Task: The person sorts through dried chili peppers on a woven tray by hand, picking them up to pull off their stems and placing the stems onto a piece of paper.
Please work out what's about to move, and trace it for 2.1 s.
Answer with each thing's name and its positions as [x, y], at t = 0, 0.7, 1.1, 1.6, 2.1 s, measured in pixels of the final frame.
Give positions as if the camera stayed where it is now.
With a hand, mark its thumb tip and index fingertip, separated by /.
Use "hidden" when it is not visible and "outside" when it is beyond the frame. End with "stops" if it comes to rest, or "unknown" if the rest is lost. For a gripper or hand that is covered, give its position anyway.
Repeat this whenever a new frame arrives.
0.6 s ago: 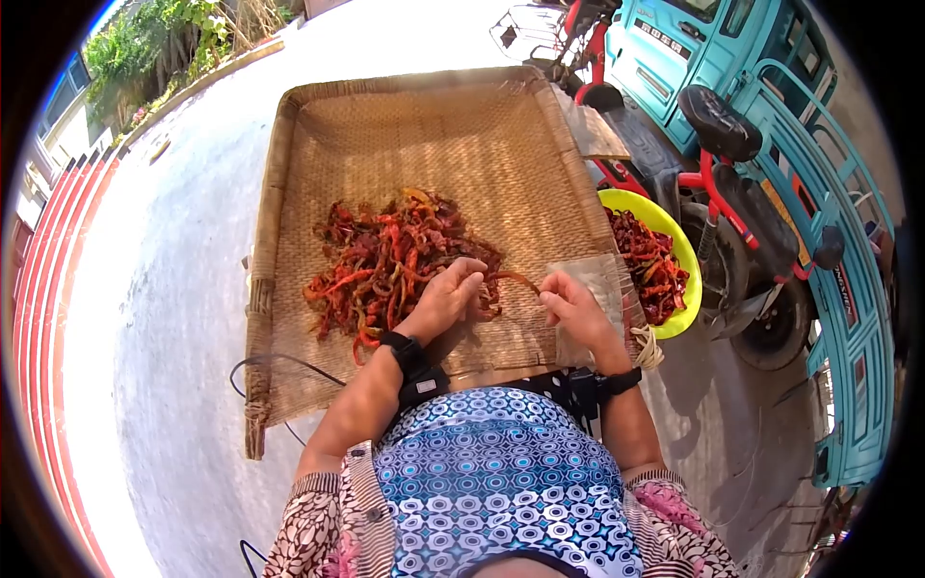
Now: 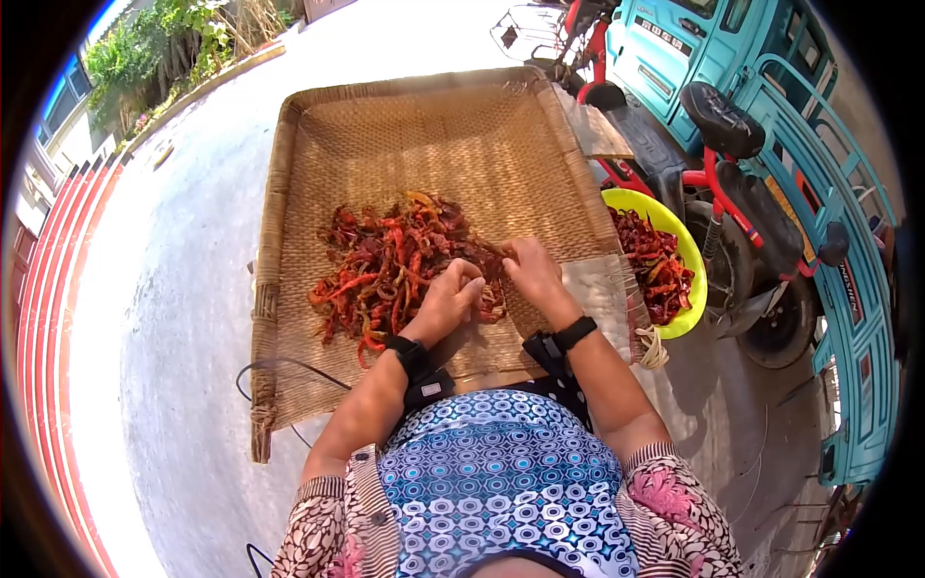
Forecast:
small dark red dried chili: hidden [523, 291] [526, 290] [553, 263] hidden
right hand: [508, 259]/[510, 247] [536, 282]/[530, 277] [542, 288]/[540, 277] [559, 256]/[555, 259] [506, 272]/[500, 255]

